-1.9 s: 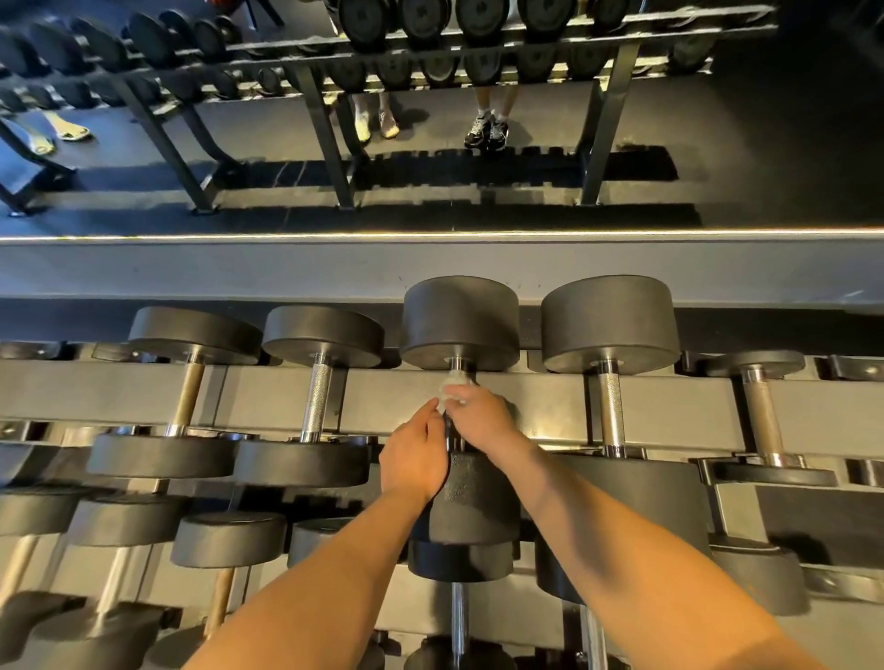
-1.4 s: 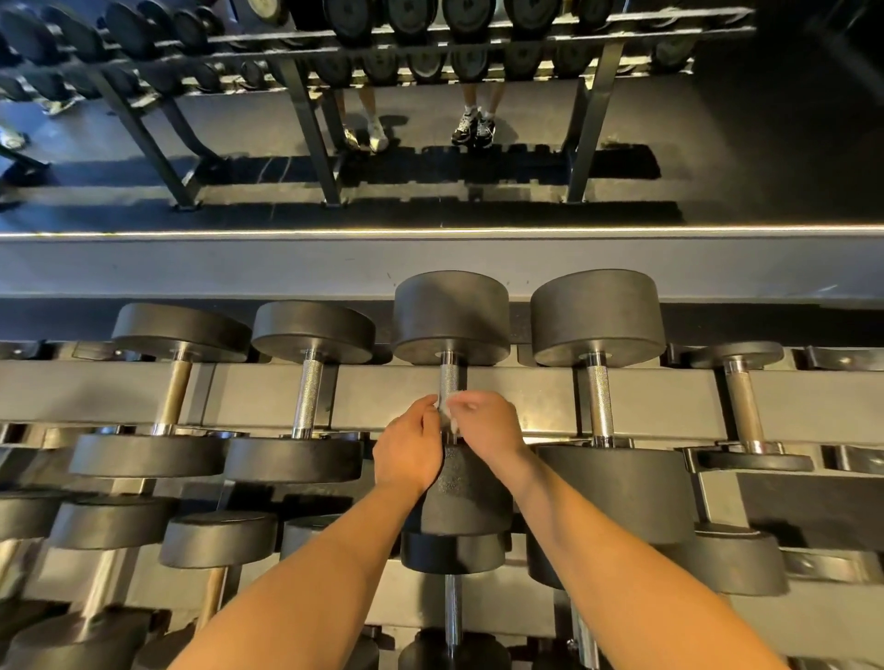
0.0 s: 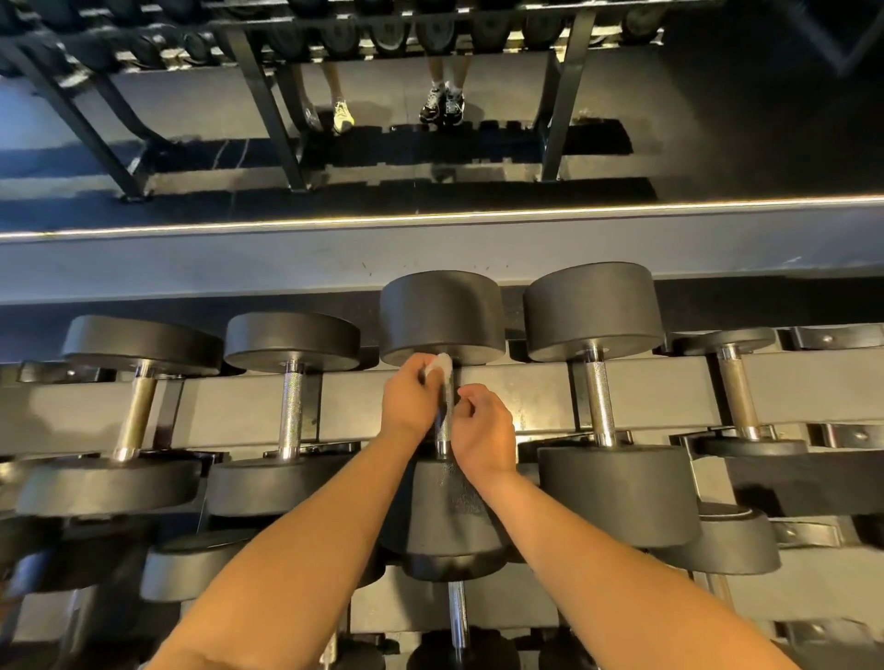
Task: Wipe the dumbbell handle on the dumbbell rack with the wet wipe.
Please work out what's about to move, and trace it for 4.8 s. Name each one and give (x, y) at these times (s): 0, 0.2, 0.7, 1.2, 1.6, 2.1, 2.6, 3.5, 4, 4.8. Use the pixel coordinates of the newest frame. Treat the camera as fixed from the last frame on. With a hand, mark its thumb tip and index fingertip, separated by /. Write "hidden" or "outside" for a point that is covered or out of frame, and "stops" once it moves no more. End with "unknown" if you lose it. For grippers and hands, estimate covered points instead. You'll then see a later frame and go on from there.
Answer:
white wet wipe: (441, 366) (454, 370) (446, 366) (448, 421) (454, 367) (456, 373) (459, 378) (446, 419) (442, 376) (437, 399)
left hand: (434, 368)/(439, 367) (447, 374)/(452, 364) (434, 367)/(444, 366) (448, 423)/(459, 420) (441, 368)/(451, 361) (447, 428)/(461, 424) (447, 379)/(459, 371) (451, 430)/(459, 414) (424, 412)/(440, 407) (426, 414)/(427, 399)
right hand: (467, 401)/(460, 389) (470, 402)/(463, 390) (466, 403)/(461, 390) (470, 403)/(462, 390) (468, 400)/(464, 385) (472, 405)/(466, 389) (470, 400)/(462, 390) (452, 420)/(453, 410) (458, 374)/(451, 365) (458, 404)/(444, 400)

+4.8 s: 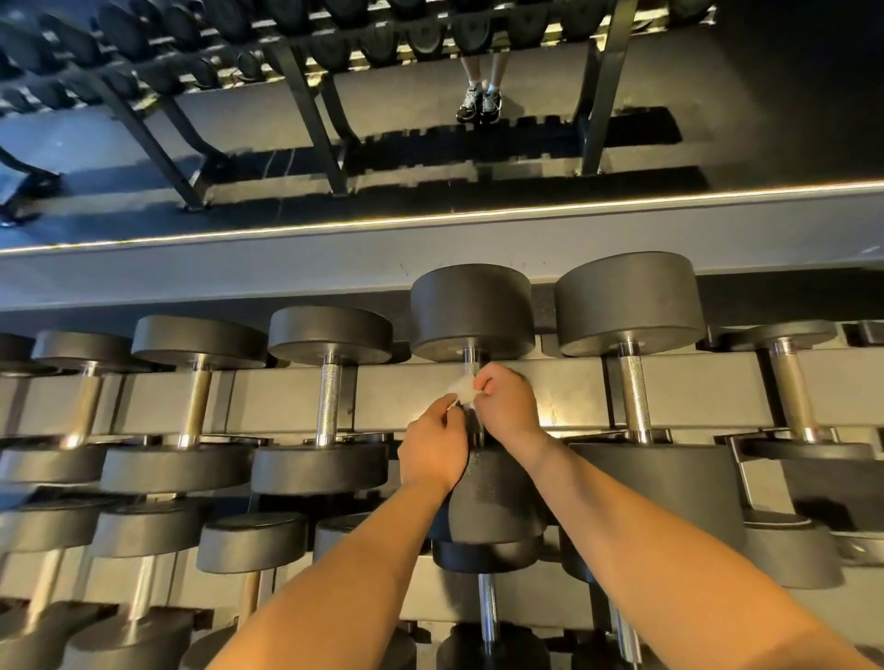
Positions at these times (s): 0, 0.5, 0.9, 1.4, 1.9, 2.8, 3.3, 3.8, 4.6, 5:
white wet wipe: (466, 391) (463, 398) (468, 393) (467, 374) (455, 375) (463, 371) (468, 364) (464, 359) (467, 389) (462, 371)
right hand: (487, 396)/(472, 391) (488, 405)/(475, 411) (484, 381)/(470, 377) (487, 375)/(486, 372) (478, 370)/(464, 362) (482, 371)/(472, 358) (480, 367)/(473, 351) (480, 361)/(471, 351) (470, 399)/(474, 394) (474, 371)/(470, 365)

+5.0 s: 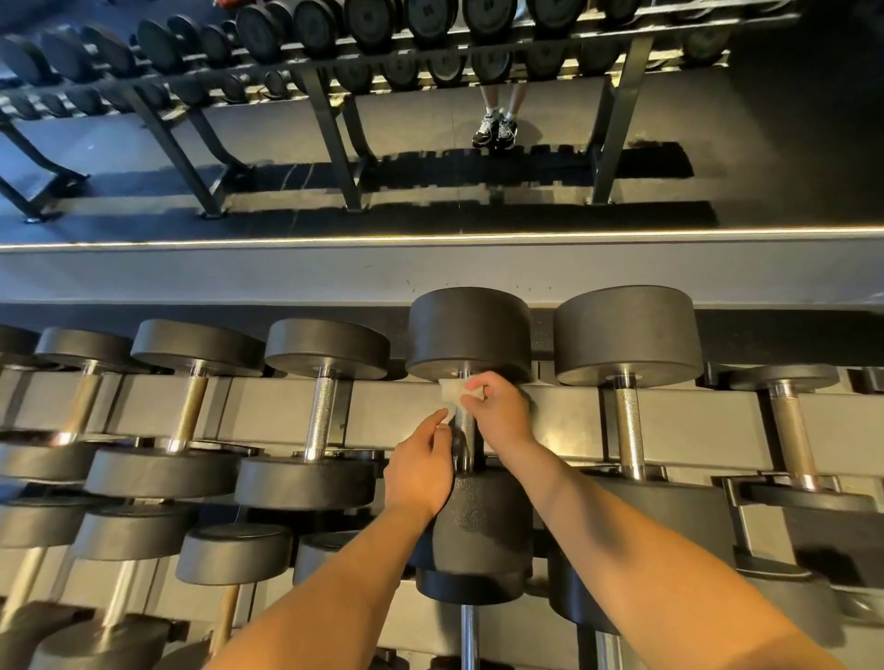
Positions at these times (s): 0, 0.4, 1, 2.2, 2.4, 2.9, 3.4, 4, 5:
white wet wipe: (456, 394) (460, 444) (486, 448) outside outside (439, 658) (456, 633) (459, 644) (441, 664)
left hand: (439, 422)/(443, 405) (440, 424)/(450, 412) (441, 455)/(460, 453) outside outside (424, 650)/(417, 622) (440, 619)/(443, 616) (446, 652)/(456, 619) (424, 640)/(415, 625)
right hand: (468, 395)/(464, 388) (467, 460)/(470, 450) (491, 456)/(493, 444) outside outside (480, 665)/(473, 656) (482, 654)/(478, 648) (459, 659)/(470, 640) (479, 658)/outside

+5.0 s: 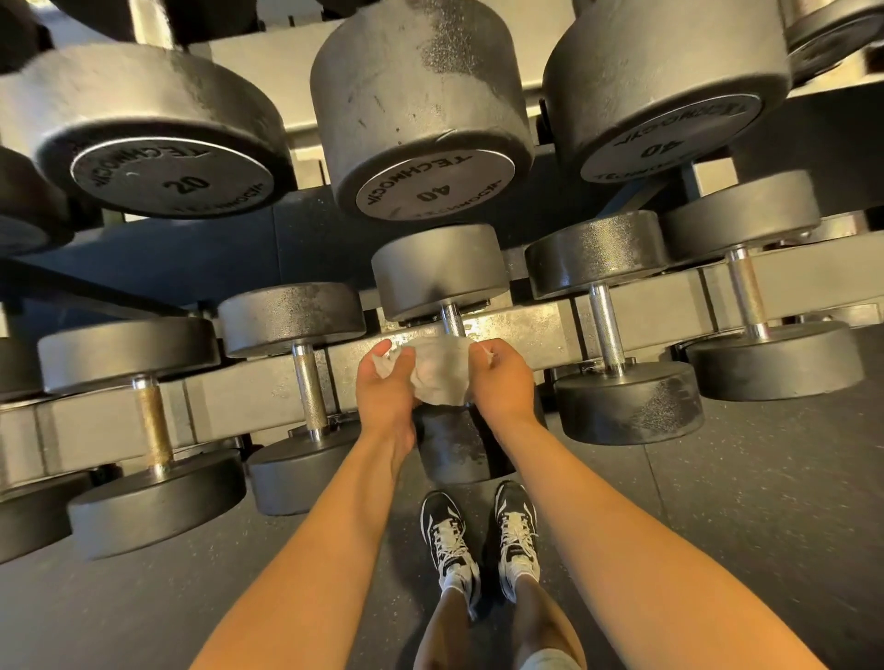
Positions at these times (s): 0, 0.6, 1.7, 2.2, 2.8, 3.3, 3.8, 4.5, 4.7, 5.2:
white wet wipe: (437, 367) (438, 365) (442, 355) (442, 353) (455, 360) (452, 362) (459, 366) (448, 325) (455, 326) (453, 331)
left hand: (411, 351)/(396, 344) (417, 372)/(397, 352) (425, 344)/(424, 354) (433, 330)/(431, 334) (464, 367)/(450, 338) (451, 353)/(448, 361) (444, 339)/(456, 368) (432, 322)/(428, 323) (449, 333)/(450, 319) (454, 335)/(448, 341)
right hand: (477, 346)/(472, 363) (475, 360)/(479, 342) (448, 355)/(455, 341) (453, 355)/(457, 338) (480, 361)/(478, 333) (475, 355)/(473, 360) (466, 343)/(457, 359) (481, 351)/(472, 343) stops

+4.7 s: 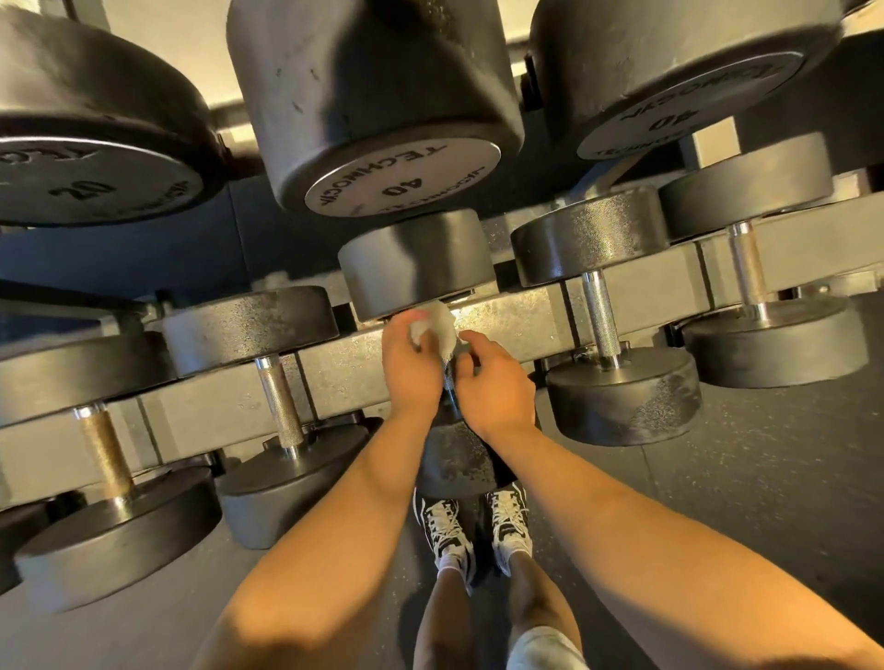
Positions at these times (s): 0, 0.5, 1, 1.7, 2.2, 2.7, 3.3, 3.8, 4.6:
white wet wipe: (437, 326) (435, 332) (439, 349) (436, 333) (444, 348) (447, 369) (452, 357) (447, 334) (452, 359)
left hand: (431, 333)/(431, 319) (436, 335)/(430, 342) (438, 353)/(433, 346) (431, 336)/(432, 325) (440, 355)/(445, 345) (443, 381)/(454, 365) (449, 370)/(459, 348) (443, 340)/(448, 321) (455, 377)/(446, 342)
right hand: (469, 353)/(459, 333) (470, 356)/(459, 338) (465, 355)/(459, 339) (471, 357)/(462, 338) (470, 357)/(461, 341) (470, 359)/(461, 338) (473, 358)/(464, 346) (471, 356)/(462, 346) (471, 361)/(458, 356)

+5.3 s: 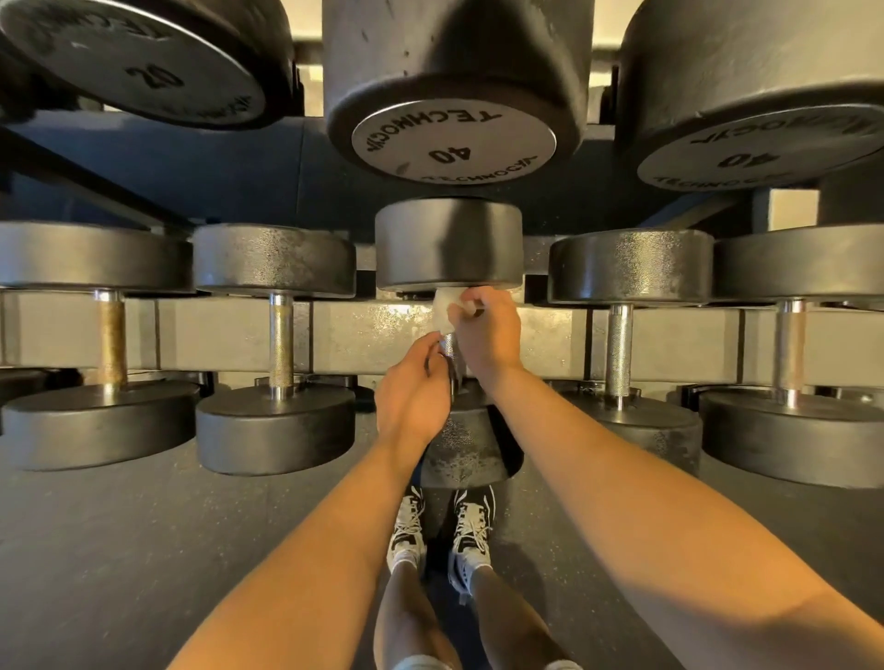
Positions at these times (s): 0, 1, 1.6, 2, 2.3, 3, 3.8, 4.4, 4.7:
white wet wipe: (449, 308) (444, 315) (450, 335) (453, 378) (449, 311) (447, 318) (461, 372) (446, 333) (445, 313)
left hand: (433, 347)/(437, 329) (423, 350)/(429, 330) (427, 351)/(431, 331) (425, 350)/(442, 334) (429, 351)/(437, 333) (424, 350)/(437, 334) (435, 342)/(452, 342) (420, 331)/(428, 328) (448, 309)/(461, 312)
right hand: (459, 313)/(456, 310) (451, 314)/(440, 297) (458, 342)/(443, 325) (453, 386)/(451, 386) (467, 308)/(445, 300) (455, 329)/(436, 300) (463, 376)/(450, 361) (468, 351)/(474, 332) (475, 355)/(467, 351)

